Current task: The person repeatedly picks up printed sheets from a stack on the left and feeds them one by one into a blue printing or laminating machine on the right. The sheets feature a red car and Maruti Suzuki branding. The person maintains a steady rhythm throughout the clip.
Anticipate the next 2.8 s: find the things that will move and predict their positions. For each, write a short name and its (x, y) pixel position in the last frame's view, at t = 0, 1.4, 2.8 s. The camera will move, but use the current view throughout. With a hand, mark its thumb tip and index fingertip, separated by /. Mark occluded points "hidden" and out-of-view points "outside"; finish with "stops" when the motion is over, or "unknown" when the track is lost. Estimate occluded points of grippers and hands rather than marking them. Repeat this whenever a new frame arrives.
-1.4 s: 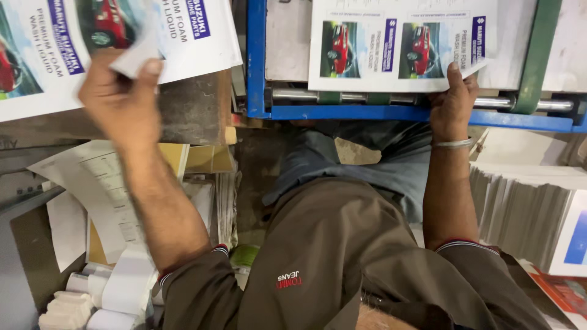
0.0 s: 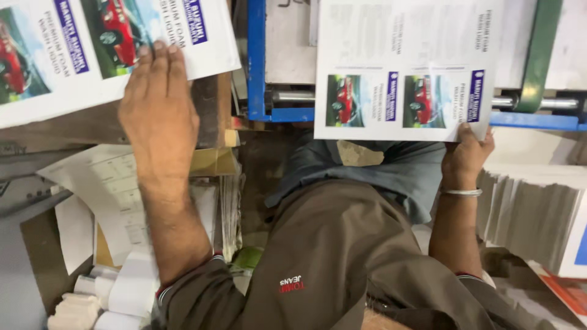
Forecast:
printed car label sheet: (105, 44) (363, 54) (413, 19)
printed car label sheet: hidden (105, 55) (185, 48)
left hand: (172, 76)/(169, 49) (252, 98)/(233, 64) (274, 88)/(280, 66)
right hand: (462, 124)/(470, 111) (447, 71)/(454, 56) (379, 101)/(369, 77)

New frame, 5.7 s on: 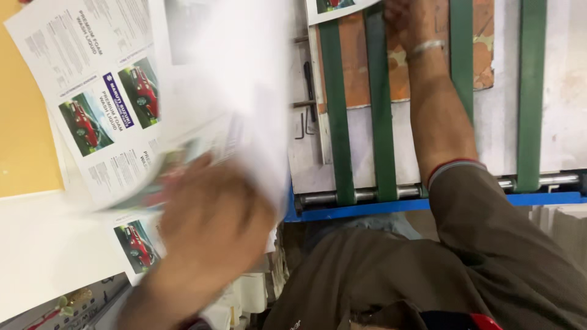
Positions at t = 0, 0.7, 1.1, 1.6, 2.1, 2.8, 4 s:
printed car label sheet: (211, 96) (385, 76) (387, 76) (379, 79) hidden hidden hidden
printed car label sheet: (96, 101) (96, 101) (143, 185) (148, 223) (315, 163) (388, 133) hidden
printed car label sheet: hidden hidden hidden (246, 228) (246, 228) (147, 206) (407, 138)
printed car label sheet: hidden hidden hidden hidden hidden (234, 201) (159, 221)
left hand: (252, 170)/(250, 132) (264, 242)/(240, 205) (238, 266)/(229, 253) (201, 271)/(195, 272) (280, 272)/(258, 251) (209, 275)/(197, 259) (225, 277)/(221, 272)
right hand: outside (412, 112)/(428, 96) (404, 101)/(416, 87) (382, 148)/(374, 141) (403, 160)/(403, 151) (438, 140)/(445, 129) (462, 162)/(466, 152)

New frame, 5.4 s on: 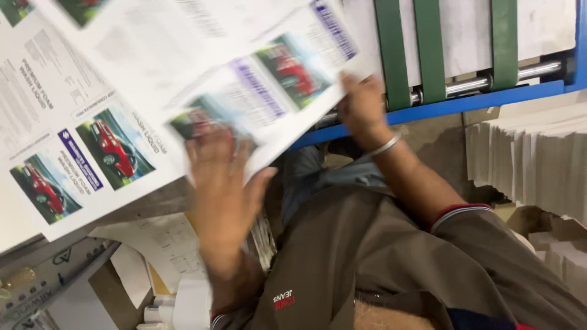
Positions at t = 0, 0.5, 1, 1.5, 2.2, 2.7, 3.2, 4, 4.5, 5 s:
printed car label sheet: (220, 55) (381, 51) (370, 29) hidden hidden hidden hidden hidden hidden hidden
printed car label sheet: (69, 128) (100, 138) (98, 172) (189, 175) (369, 83) (358, 63) (407, 61) hidden hidden hidden
printed car label sheet: hidden hidden hidden (58, 238) (69, 207) (86, 203) (119, 202) (382, 81) (364, 75) (374, 67)
printed car label sheet: hidden hidden hidden hidden (164, 142) hidden hidden (77, 168) (92, 163) (134, 169)
left hand: (272, 172)/(247, 140) (158, 154)/(142, 158) (169, 145)/(160, 148) (291, 139)/(290, 130) (129, 178)/(123, 181) (161, 153)/(149, 153) (285, 128)/(280, 108) (140, 149)/(132, 149) (167, 149)/(152, 145) (283, 125)/(282, 106)
right hand: (341, 70)/(338, 67) (447, 85)/(451, 70) (428, 49)/(415, 51) (336, 132)/(320, 104) (438, 112)/(442, 96) (423, 74)/(422, 67) (337, 119)/(321, 98) (433, 107)/(448, 90) (413, 84)/(416, 72) (348, 123)/(328, 104)

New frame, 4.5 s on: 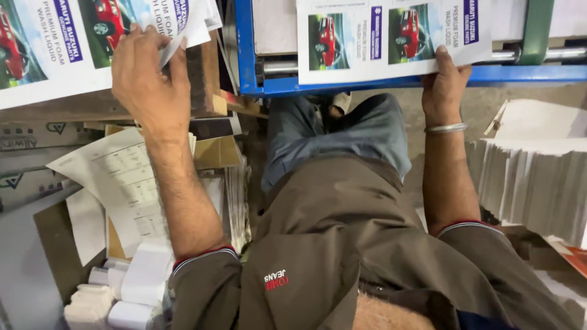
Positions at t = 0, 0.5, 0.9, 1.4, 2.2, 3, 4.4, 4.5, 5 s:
printed car label sheet: (394, 35) outside hidden hidden hidden hidden hidden hidden hidden
printed car label sheet: (92, 41) (138, 62) (372, 42) (412, 42) (391, 7) hidden hidden hidden hidden
printed car label sheet: hidden (12, 76) (12, 76) (65, 31) (47, 42) (392, 11) outside outside hidden
printed car label sheet: hidden hidden hidden (188, 20) (188, 20) (57, 53) (218, 39) (231, 38) (409, 9)
printed car label sheet: hidden hidden hidden hidden hidden hidden hidden (24, 84) (74, 42)
left hand: (179, 50)/(164, 39) (311, 46)/(317, 18) (223, 77)/(208, 49) (142, 20)/(127, 32) (103, 42)/(109, 32) (154, 45)/(146, 41) unknown
right hand: (443, 53)/(447, 42) (382, 56)/(362, 38) (443, 35)/(454, 11) (463, 88)/(486, 71) (390, 64)/(380, 59) (464, 25)/(477, 8) (363, 47)/(346, 22) (349, 31)/(341, 6) (480, 26)/(493, 12)

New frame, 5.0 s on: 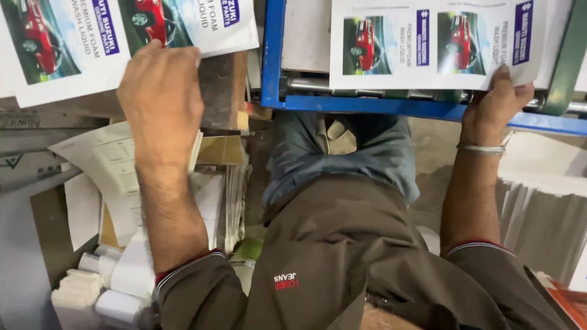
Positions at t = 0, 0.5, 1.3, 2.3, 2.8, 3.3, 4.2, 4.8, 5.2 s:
printed car label sheet: (436, 41) (425, 61) (438, 1) hidden hidden hidden hidden hidden hidden
printed car label sheet: (119, 39) (97, 18) (72, 56) (425, 62) (424, 31) (455, 0) hidden hidden hidden
printed car label sheet: hidden (224, 35) (224, 35) (138, 17) (92, 37) (127, 69) (433, 65) (418, 30) (466, 0)
printed car label sheet: hidden hidden hidden hidden (229, 43) (197, 40) (128, 33) (106, 38) (264, 60)
left hand: (191, 62)/(192, 54) (160, 43)/(132, 43) (244, 45)/(241, 24) (202, 78)/(199, 66) (172, 54)/(159, 52) (307, 81)/(294, 53) (198, 78)/(198, 49) (150, 76)/(151, 58) (330, 104)/(331, 69)
right hand: (502, 69)/(516, 57) (479, 120)/(488, 106) (407, 76)/(392, 55) (483, 120)/(494, 108) (467, 87)/(460, 80) (403, 89)/(384, 57) (489, 111)/(501, 99) (458, 69)/(450, 66) (369, 81)/(367, 51)

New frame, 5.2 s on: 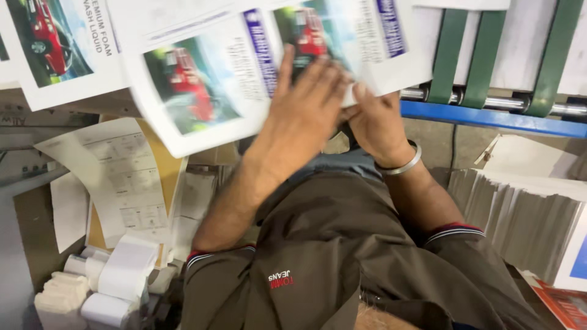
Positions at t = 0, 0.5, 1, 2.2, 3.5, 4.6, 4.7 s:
printed car label sheet: (261, 57) (444, 57) (416, 70) hidden hidden hidden hidden
printed car label sheet: (64, 46) (124, 33) (129, 24) (430, 56) (440, 31) hidden hidden
printed car label sheet: hidden hidden hidden (101, 50) (199, 48) (411, 79) (409, 76)
printed car label sheet: hidden hidden hidden hidden (43, 28) outside outside
left hand: (327, 104)/(329, 68) (201, 51)/(193, 30) (195, 59)/(192, 34) (214, 36)/(213, 28) (302, 76)/(300, 59) (190, 31)/(195, 20) (192, 31)/(197, 23)
right hand: (366, 82)/(365, 52) (497, 75)/(510, 65) (452, 119)/(463, 106) (495, 82)/(503, 67) (396, 101)/(386, 78) (464, 146)/(472, 135) (462, 142)/(470, 131)

